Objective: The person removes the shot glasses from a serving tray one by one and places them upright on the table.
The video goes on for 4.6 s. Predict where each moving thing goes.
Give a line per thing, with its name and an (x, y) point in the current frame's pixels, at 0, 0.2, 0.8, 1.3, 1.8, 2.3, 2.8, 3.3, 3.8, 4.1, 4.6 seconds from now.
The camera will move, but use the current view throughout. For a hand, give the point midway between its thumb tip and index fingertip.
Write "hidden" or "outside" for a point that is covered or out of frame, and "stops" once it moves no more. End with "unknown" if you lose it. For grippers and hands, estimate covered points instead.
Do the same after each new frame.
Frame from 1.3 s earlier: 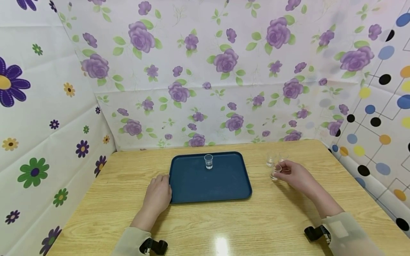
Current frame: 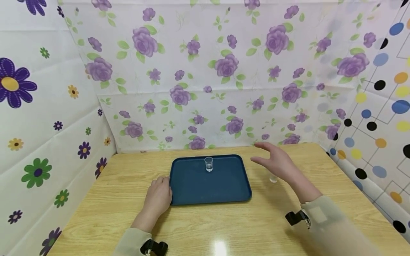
clear shot glass: (209, 164) (209, 164) (209, 164) (209, 164) (209, 164) (209, 164) (208, 165) (208, 167) (211, 166) (216, 167) (227, 167)
right hand: (249, 150) (238, 149) (216, 153) (208, 158) (205, 160) (204, 161) (204, 163) (203, 164) (207, 164) (211, 164) (221, 165)

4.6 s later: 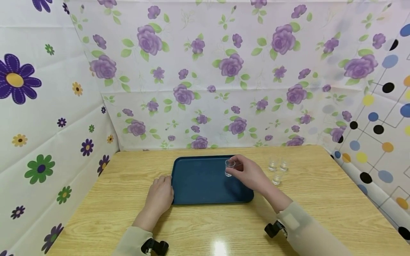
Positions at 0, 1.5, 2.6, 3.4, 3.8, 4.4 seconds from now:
clear shot glass: (229, 168) (271, 174) (295, 175) (291, 176) stops
right hand: (224, 166) (264, 171) (286, 170) (283, 172) stops

